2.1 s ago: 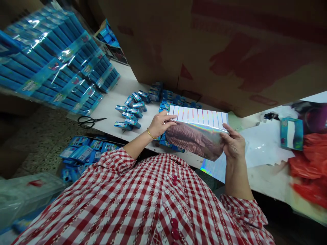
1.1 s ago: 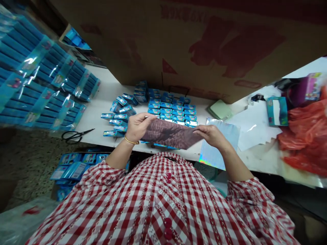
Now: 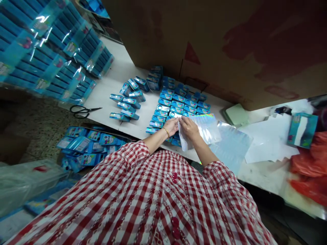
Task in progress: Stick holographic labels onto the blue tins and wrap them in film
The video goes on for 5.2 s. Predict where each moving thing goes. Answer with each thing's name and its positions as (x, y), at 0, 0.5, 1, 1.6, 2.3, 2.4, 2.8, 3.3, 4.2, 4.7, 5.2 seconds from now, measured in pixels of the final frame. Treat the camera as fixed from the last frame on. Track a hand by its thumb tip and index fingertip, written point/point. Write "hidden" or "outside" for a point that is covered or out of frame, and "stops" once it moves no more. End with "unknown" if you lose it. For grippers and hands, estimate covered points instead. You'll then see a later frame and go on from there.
holographic label sheet: (200, 131) (191, 130) (191, 130) (191, 130) (190, 132) (191, 133) (190, 131) (194, 129) (194, 129) (192, 131) (190, 128)
holographic label strip: hidden (168, 124) (154, 118) (156, 118) hidden hidden hidden hidden hidden hidden hidden
holographic label strip: hidden hidden hidden hidden hidden hidden (177, 119) (157, 113) (158, 113) hidden hidden
left hand: (180, 116)/(180, 119) (165, 112)/(167, 114) (151, 118)/(149, 113) (153, 118)/(151, 114) (175, 121)/(174, 123) (177, 120)/(174, 124) (173, 117)/(173, 119) (154, 112)/(153, 109) (151, 113)/(155, 110) (178, 118)/(175, 121) (175, 116)/(173, 119)
right hand: (181, 123)/(178, 119) (174, 120)/(174, 123) (158, 118)/(159, 119) (160, 118)/(161, 118) (180, 120)/(178, 116) (181, 122)/(178, 119) (181, 118)/(179, 120) (163, 112)/(163, 114) (164, 118)/(162, 113) (185, 120)/(182, 117) (185, 119)/(184, 121)

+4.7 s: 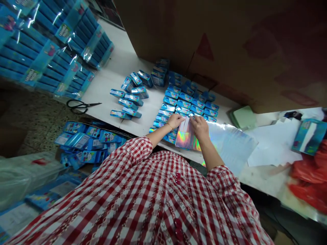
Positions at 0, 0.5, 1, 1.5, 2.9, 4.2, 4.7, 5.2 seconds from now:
holographic label sheet: (199, 135) (198, 133) (195, 130) (194, 130) (204, 133) (195, 130) (196, 127) (196, 127)
holographic label strip: hidden hidden hidden hidden hidden (199, 118) (174, 106) (168, 100)
left hand: (184, 119)/(181, 123) (181, 117)/(179, 120) (179, 116)/(178, 120) (172, 109)/(174, 110) (177, 113)/(178, 108) (187, 113)/(186, 112) (171, 104)/(170, 101) (162, 99)/(162, 94)
right hand: (192, 122)/(189, 118) (194, 123)/(192, 125) (187, 120)/(184, 117) (188, 111)/(188, 114) (195, 110)/(191, 106) (202, 116)/(200, 118) (181, 103)/(180, 104) (174, 101)/(173, 102)

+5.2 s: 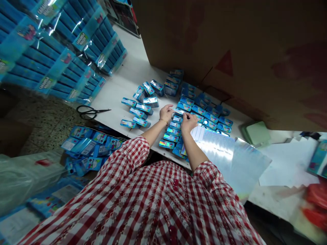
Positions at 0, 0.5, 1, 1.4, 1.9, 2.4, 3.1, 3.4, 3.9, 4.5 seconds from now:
holographic label sheet: (212, 146) (212, 146) (204, 147) (205, 149) (209, 147) (209, 147) (209, 147) (209, 147) (208, 149) (211, 146)
holographic label strip: hidden hidden hidden hidden (204, 125) (183, 107) (182, 105) (182, 105) hidden hidden
left hand: (173, 110)/(174, 105) (173, 111)/(176, 108) (196, 127)/(196, 121) (199, 127)/(197, 127) (196, 119)/(197, 118) (177, 107)/(177, 102) (177, 104)/(178, 101) (172, 107)/(178, 105) (206, 132)/(204, 130) (199, 128)/(198, 128)
right hand: (186, 113)/(184, 114) (186, 116)/(185, 113) (214, 127)/(211, 123) (208, 136)/(205, 134) (213, 122)/(211, 122) (191, 108)/(190, 108) (189, 107)/(187, 107) (185, 110)/(182, 106) (217, 134)/(215, 129) (226, 142)/(223, 143)

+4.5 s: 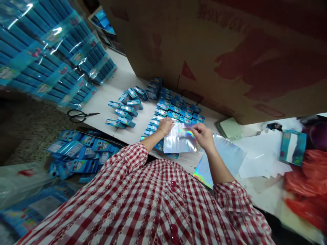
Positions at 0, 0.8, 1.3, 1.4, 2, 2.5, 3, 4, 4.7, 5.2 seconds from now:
holographic label strip: (189, 127) (160, 106) (163, 102) (163, 102) (165, 103) hidden hidden hidden hidden hidden
holographic label strip: hidden hidden hidden hidden hidden hidden hidden (173, 112) (164, 96) (164, 97)
left hand: (175, 123)/(175, 124) (156, 105)/(156, 102) (159, 100)/(159, 97) (160, 100)/(159, 98) (157, 103)/(161, 101) (183, 126)/(182, 128) (183, 126)/(182, 128) (170, 112)/(171, 110) (160, 95)/(159, 92) (160, 94)/(160, 92)
right hand: (190, 128)/(189, 130) (164, 104)/(165, 105) (167, 101)/(167, 102) (167, 102)/(167, 102) (175, 105)/(172, 102) (189, 128)/(186, 124) (188, 129)/(185, 124) (176, 112)/(178, 115) (168, 97)/(168, 98) (168, 97)/(169, 98)

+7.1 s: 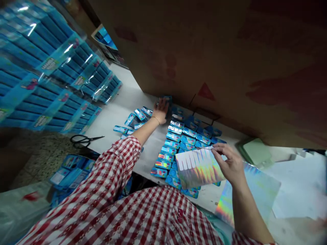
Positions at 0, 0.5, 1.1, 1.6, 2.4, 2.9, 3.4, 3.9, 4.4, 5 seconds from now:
holographic label strip: (208, 148) (196, 140) (179, 120) (175, 113) (176, 110) hidden hidden hidden hidden hidden
small blue tin: (175, 130) (175, 130) (175, 130) (175, 130) (175, 130) (174, 130) (173, 129) (172, 129) (155, 128) (156, 127)
small blue tin: (177, 124) (177, 124) (177, 124) (177, 124) (177, 124) (176, 124) (175, 124) (174, 124) (156, 121) (158, 120)
small blue tin: (177, 116) (177, 116) (177, 116) (177, 116) (177, 116) (177, 116) (176, 116) (176, 116) (158, 116) (160, 115)
small blue tin: (178, 110) (178, 110) (178, 110) (178, 110) (178, 110) (178, 110) (178, 110) (178, 111) (165, 111) (167, 107)
left hand: (166, 118)/(170, 104) (161, 108)/(166, 102) (175, 118)/(174, 114) (170, 110)/(170, 107) (171, 110)/(173, 108) (184, 124)/(185, 115) (178, 126)/(177, 115) (174, 156)/(175, 144) (169, 154)/(170, 143) (166, 175)/(170, 160)
right hand: (214, 152)/(212, 153) (200, 140)/(199, 142) (185, 120)/(186, 121) (181, 112)/(180, 113) (181, 114)/(179, 111) (195, 137)/(190, 131) (182, 133)/(184, 123) (173, 130)/(174, 118) (156, 122)/(157, 113) (177, 149)/(172, 137)

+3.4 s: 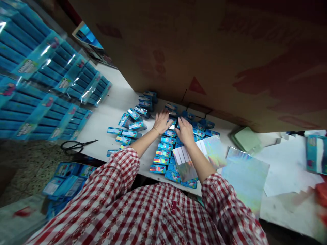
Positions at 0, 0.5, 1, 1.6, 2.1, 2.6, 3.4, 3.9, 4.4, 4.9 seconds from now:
holographic label sheet: (199, 158) (199, 158) (199, 158) (199, 158) (199, 158) (199, 158) (202, 161) (212, 168) (211, 171) (207, 174)
small blue tin: (157, 169) (157, 169) (157, 169) hidden hidden (144, 163) (139, 163) stops
small blue tin: (161, 161) hidden hidden hidden hidden (143, 157) stops
small blue tin: (163, 154) hidden hidden hidden hidden (145, 149) stops
small blue tin: (166, 147) hidden hidden hidden hidden (144, 143) stops
small blue tin: (168, 140) (168, 140) (168, 140) (168, 140) (164, 140) (144, 137) stops
small blue tin: (170, 134) (170, 134) (170, 134) (170, 134) (165, 134) (144, 131) stops
small blue tin: (168, 126) (167, 126) (150, 126) stops
small blue tin: (169, 120) (168, 120) (150, 119) stops
small blue tin: (170, 113) (169, 112) (152, 114) stops
small blue tin: (171, 108) (171, 107) (159, 108) (160, 105) stops
left hand: (172, 122)/(170, 111) (171, 151)/(171, 139) (166, 150)/(166, 139) (165, 171)/(167, 156) (160, 167)/(167, 157) (143, 164)/(149, 153) (192, 148)/(192, 147) (200, 156)/(200, 155) (200, 158)/(200, 157) (197, 160)/(197, 160)
right hand: (176, 129)/(177, 118) (168, 126)/(168, 114) (150, 120)/(151, 111) (173, 144)/(167, 133) (174, 145)/(167, 135) (154, 143)/(146, 136) (208, 144)/(204, 139) (220, 157)/(213, 150) (220, 157)/(213, 148) (224, 164)/(217, 158)

